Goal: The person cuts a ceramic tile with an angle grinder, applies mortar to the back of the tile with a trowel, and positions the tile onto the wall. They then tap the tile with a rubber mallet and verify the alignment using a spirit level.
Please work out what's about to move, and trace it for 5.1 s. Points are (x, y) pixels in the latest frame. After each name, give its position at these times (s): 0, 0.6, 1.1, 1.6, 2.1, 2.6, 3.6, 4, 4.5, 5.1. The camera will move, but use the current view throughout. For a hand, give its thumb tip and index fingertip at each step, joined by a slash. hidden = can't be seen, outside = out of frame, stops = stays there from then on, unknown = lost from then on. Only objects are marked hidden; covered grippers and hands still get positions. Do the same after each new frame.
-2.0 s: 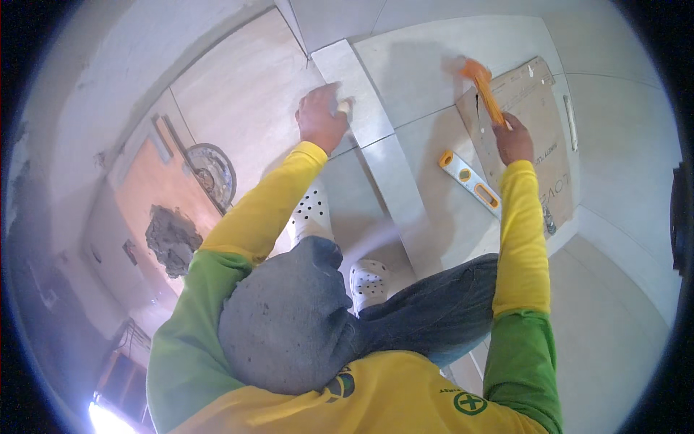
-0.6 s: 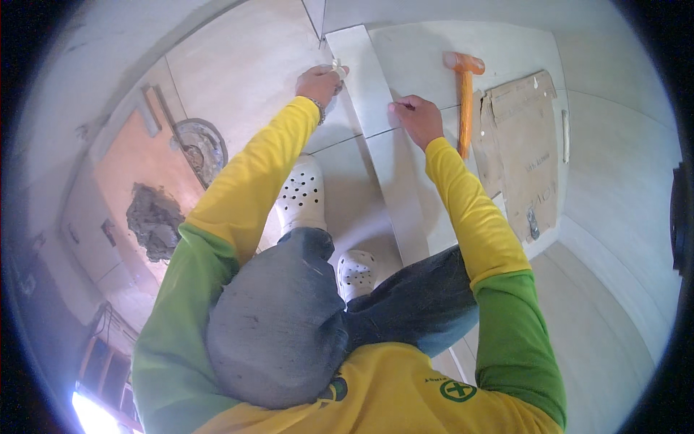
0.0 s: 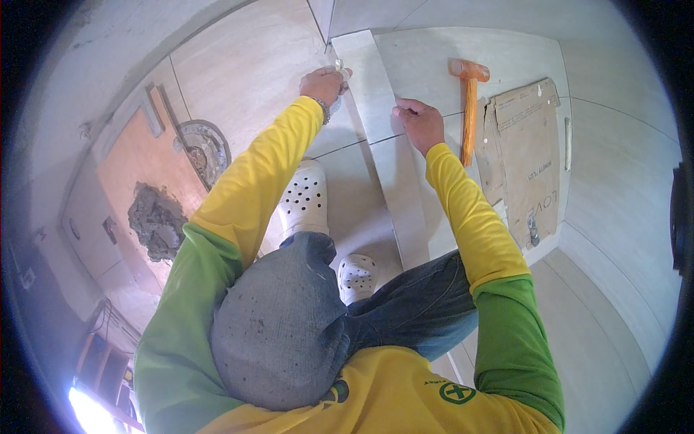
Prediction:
silver and orange spirit level: (485, 204) (485, 204) (485, 204) (484, 212) (485, 211) (497, 186) (506, 185) stops
loose beige cut tile piece: (501, 215) (501, 215) (501, 215) (501, 215) (501, 215) (513, 235) (550, 219) (386, 200) (429, 173) (533, 225)
left hand: (351, 70)/(348, 75) (349, 68)/(347, 74) (317, 98)/(314, 95) (271, 100)/(273, 100) (277, 104)/(278, 103) (272, 110)/(272, 109) (379, 159)/(383, 160) (367, 134)/(396, 139) (325, 116)/(359, 121) (377, 110)/(398, 87)
right hand: (398, 108)/(399, 101) (398, 105)/(401, 99) (470, 114)/(475, 108) (494, 234)/(506, 228) (496, 227)/(514, 227) (497, 200)/(518, 199) (561, 228)/(566, 220) (418, 195)/(429, 174) (429, 196)/(439, 171) (543, 190)/(556, 192)

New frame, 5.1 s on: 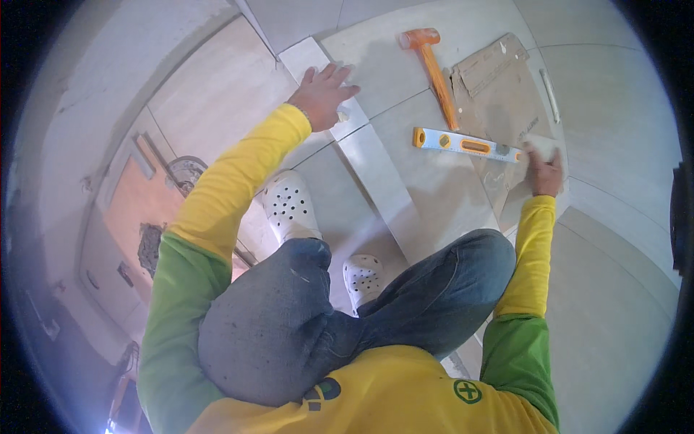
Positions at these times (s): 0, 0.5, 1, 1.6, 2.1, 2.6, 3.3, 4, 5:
loose beige cut tile piece: (523, 179) (470, 188) (476, 192) (480, 193) hidden hidden hidden hidden hidden
left hand: (339, 109)/(353, 82) (327, 115)/(354, 96) (335, 131)/(352, 95) (322, 102)/(321, 73) (316, 105)/(315, 76) (320, 107)/(315, 76) (293, 107)/(302, 79) (309, 95)/(298, 72) (302, 101)/(298, 72)
right hand: (530, 143)/(546, 144) (461, 171)/(468, 164) (463, 168)/(475, 154) (436, 133)/(442, 131) (363, 117)/(366, 117) (369, 114)/(370, 117) stops

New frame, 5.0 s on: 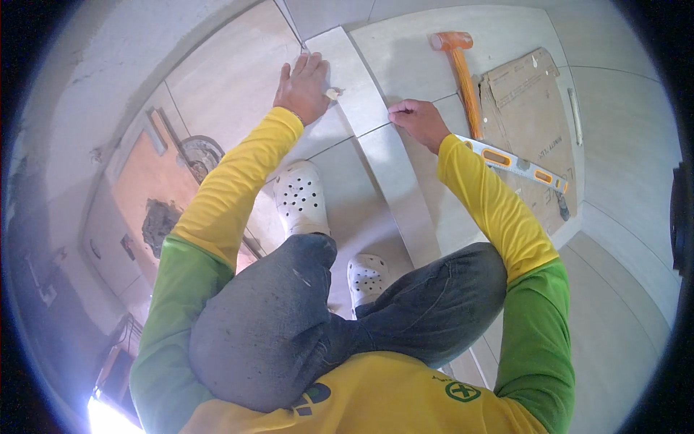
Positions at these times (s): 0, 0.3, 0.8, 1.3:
left hand: (325, 91)/(324, 61) (325, 92)/(323, 62) (320, 91)/(324, 62) (339, 95)/(342, 59)
right hand: (392, 114)/(392, 113) (392, 114)/(391, 112) (404, 110)/(403, 110) (445, 128)/(447, 118)

